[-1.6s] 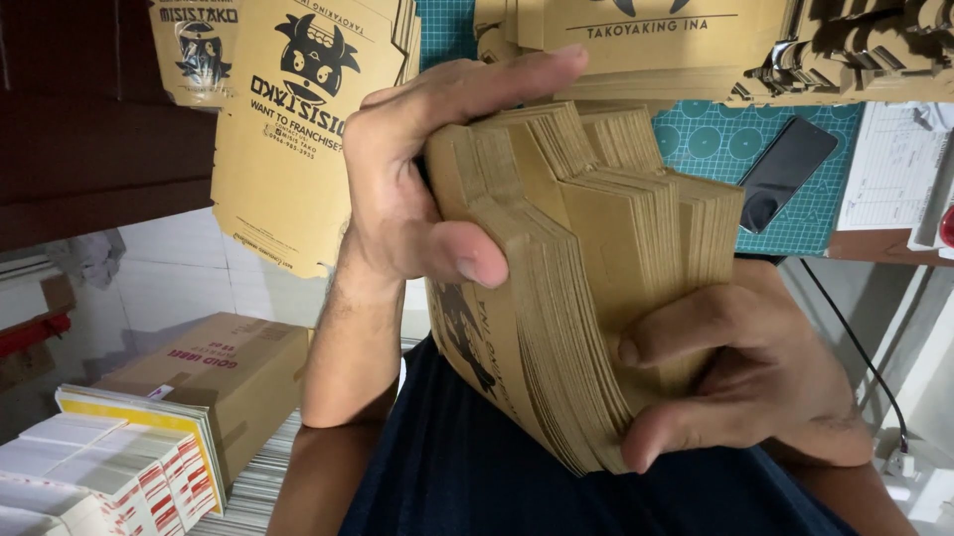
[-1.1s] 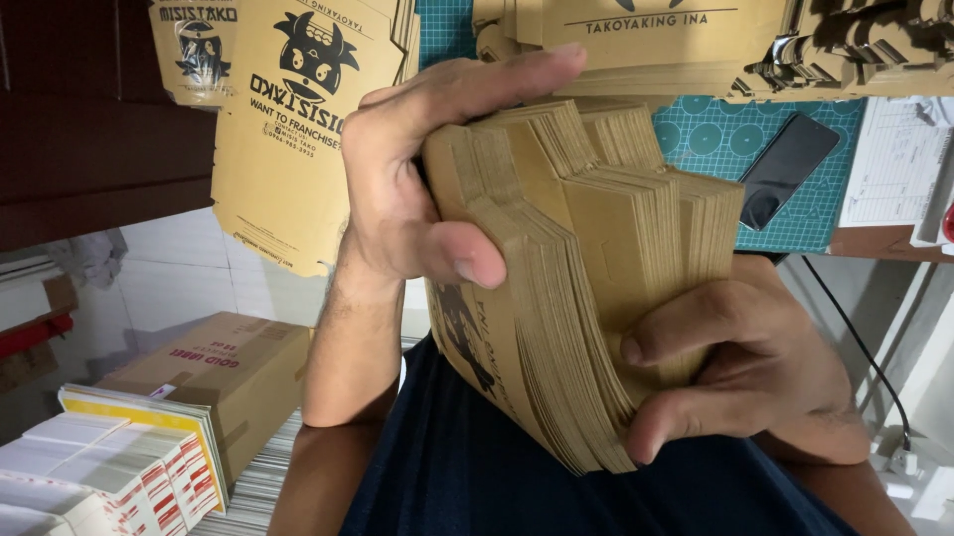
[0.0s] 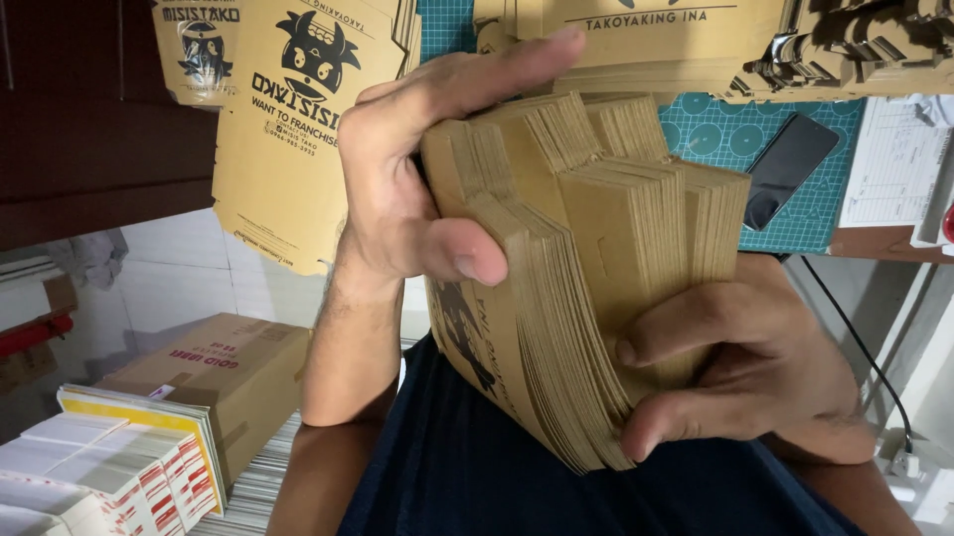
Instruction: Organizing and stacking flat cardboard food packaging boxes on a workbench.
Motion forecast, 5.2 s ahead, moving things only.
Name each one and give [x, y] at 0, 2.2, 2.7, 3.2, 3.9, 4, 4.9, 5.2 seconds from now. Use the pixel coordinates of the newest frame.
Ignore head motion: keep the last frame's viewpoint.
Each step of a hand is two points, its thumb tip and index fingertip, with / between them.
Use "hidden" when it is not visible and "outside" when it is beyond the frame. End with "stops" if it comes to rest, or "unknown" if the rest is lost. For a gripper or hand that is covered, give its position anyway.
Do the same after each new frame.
stack of printed kraft box blanks: [572, 280] hidden hidden [711, 24] outside outside outside outside
left hand: [491, 267]/[540, 61] outside [297, 43]/outside [402, 124]/[384, 89] [621, 30]/[626, 93] [579, 52]/[589, 101] [261, 232]/[281, 247] [220, 214]/[243, 237]

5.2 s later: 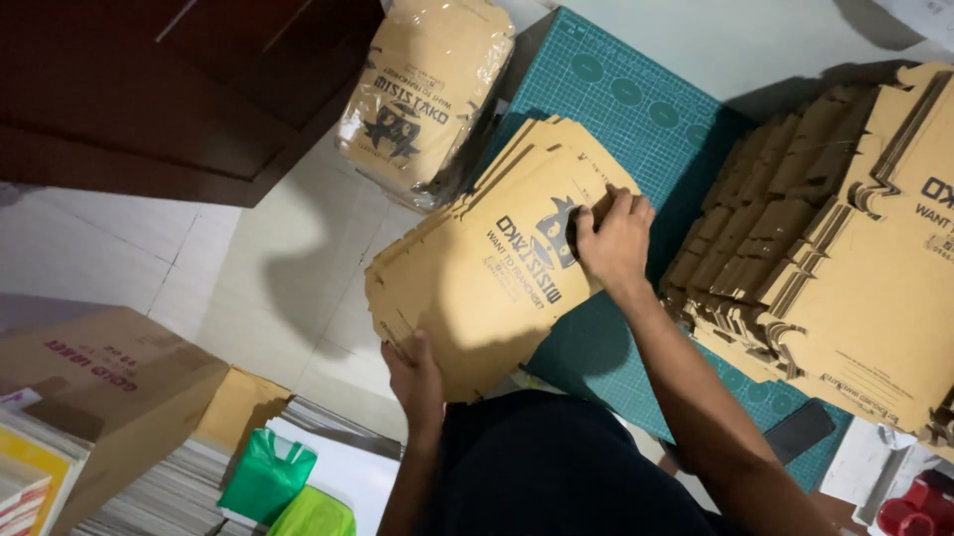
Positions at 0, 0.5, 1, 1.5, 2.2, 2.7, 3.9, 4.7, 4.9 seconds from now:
stack of printed kraft box blanks: [499, 265] [502, 258] [503, 255] [510, 268] [763, 460] [730, 412] [741, 443] stops
left hand: [420, 320]/[390, 331] [430, 341]/[409, 344] [443, 340]/[436, 340] [437, 333]/[410, 324] [592, 405]/[581, 368] [664, 406]/[636, 346] [671, 422]/[663, 363] [659, 410]/[645, 358] [681, 400]/[667, 364]
right hand: [579, 206]/[608, 188] [584, 170]/[606, 170] [579, 160]/[606, 159] [594, 175]/[610, 187] outside [762, 474]/[855, 477] [779, 500]/[840, 481] [788, 498]/[845, 485] [789, 497]/[838, 483]

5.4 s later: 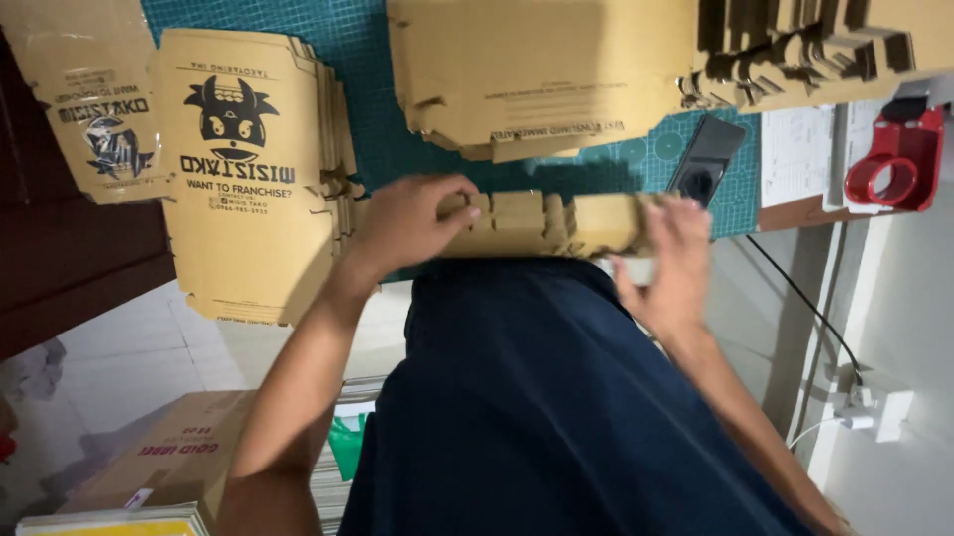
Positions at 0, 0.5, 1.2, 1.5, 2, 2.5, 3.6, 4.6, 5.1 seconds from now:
left hand: [474, 215]/[476, 202] [473, 203]/[474, 196] [481, 209]/[473, 202] [480, 207]/[473, 199] [477, 197]/[474, 191] [479, 203]/[474, 194] [480, 233]/[475, 180] [482, 234]/[474, 195] [483, 276]/[477, 230]
right hand: [610, 255]/[652, 203] [588, 244]/[611, 202] [591, 258]/[617, 226] [594, 252]/[615, 223] [597, 254]/[605, 221] [592, 261]/[604, 235] [588, 252]/[581, 235] [589, 278]/[587, 291] [584, 234]/[602, 197]

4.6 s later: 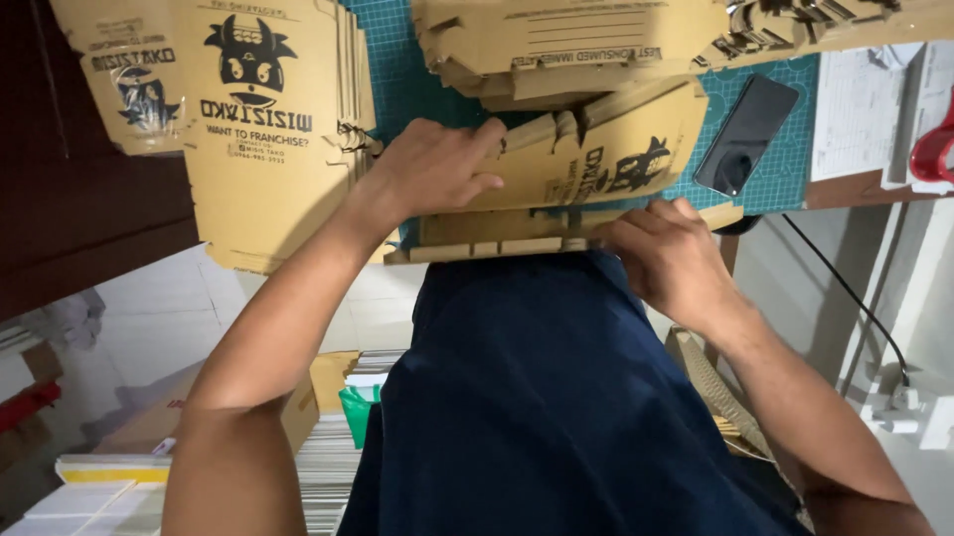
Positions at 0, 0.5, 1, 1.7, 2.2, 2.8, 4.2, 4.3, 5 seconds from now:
stack of printed kraft box blanks: [559, 176] [559, 184] [558, 200] [550, 209] [558, 205] [479, 245] [487, 383] [494, 396] [457, 479]
left hand: [497, 185]/[490, 143] [496, 230]/[492, 181] [460, 245]/[407, 188] [450, 243]/[383, 204] [460, 241]/[423, 195] [255, 258]/[270, 214] [450, 342]/[381, 239] [418, 351]/[379, 236] [325, 494]/[352, 311]
right hand: [609, 233]/[606, 249] [606, 191]/[628, 149] [646, 212]/[695, 140] [682, 219]/[721, 167] [693, 212]/[697, 180] [767, 261]/[701, 163] [512, 427]/[465, 267] [520, 461]/[448, 292] outside/[489, 392]

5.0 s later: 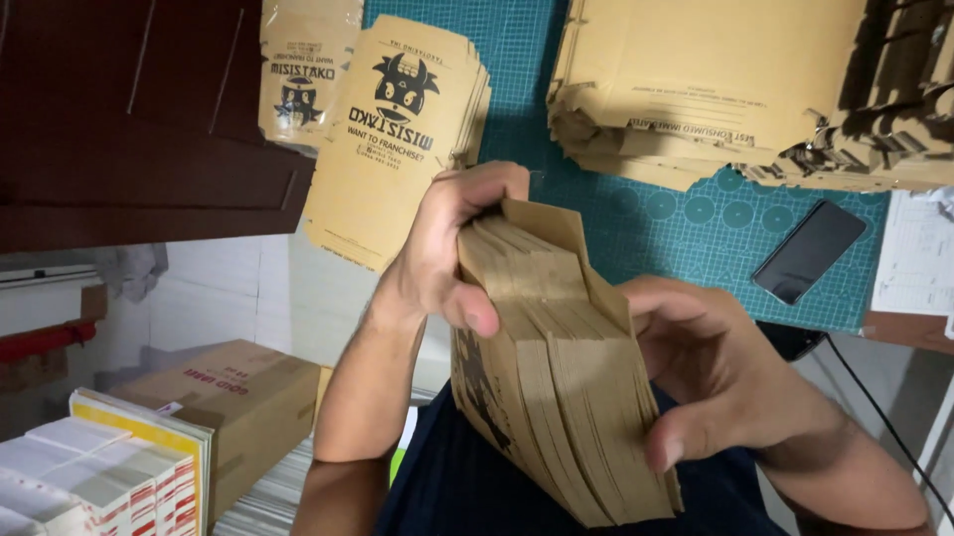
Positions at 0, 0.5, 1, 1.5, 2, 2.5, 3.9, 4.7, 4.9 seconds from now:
stack of printed kraft box blanks: [559, 365] [567, 351] [573, 312] [580, 308] [583, 296] [585, 290] [595, 285] [597, 278] [599, 277]
left hand: [479, 320]/[494, 234] [465, 302]/[502, 216] [462, 278]/[542, 159] [475, 259]/[591, 165] [475, 246]/[594, 140] [487, 236]/[601, 142] [491, 225]/[607, 135] stops
right hand: [665, 449]/[594, 314] [670, 427]/[595, 299] [664, 331]/[675, 222] [655, 448]/[635, 303] [672, 335]/[699, 229] [661, 437]/[643, 290] [658, 430]/[660, 309] [649, 435]/[644, 329] [649, 429]/[645, 332]

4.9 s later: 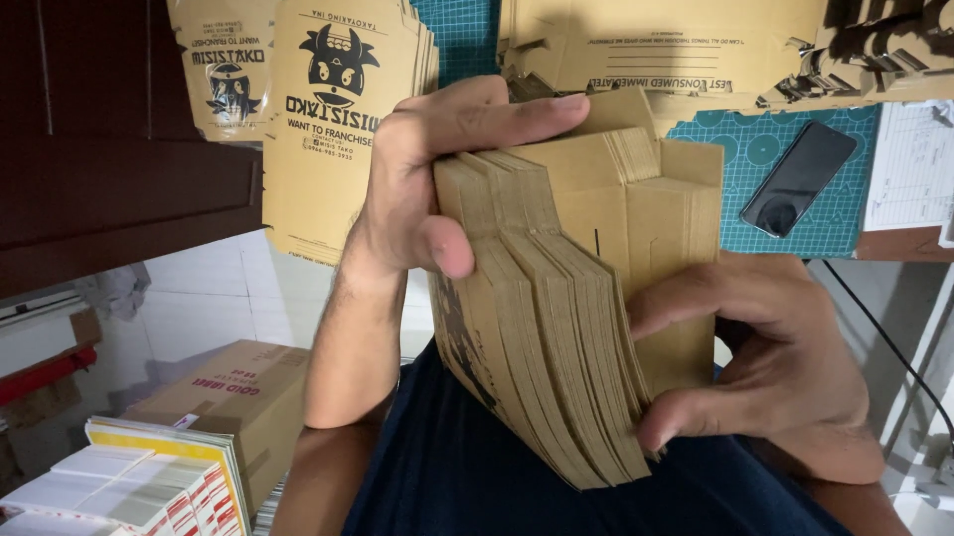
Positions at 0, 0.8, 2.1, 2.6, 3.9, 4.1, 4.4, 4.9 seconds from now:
left hand: [438, 264]/[565, 111] [444, 261]/[572, 110] [446, 251]/[574, 103] [451, 258]/[578, 109] stops
right hand: [649, 446]/[634, 337] [647, 469]/[647, 356] [652, 448]/[656, 357] [658, 497]/[644, 373] [661, 460]/[645, 381] [631, 481]/[645, 386] [636, 467]/[649, 388] [637, 463]/[654, 389]

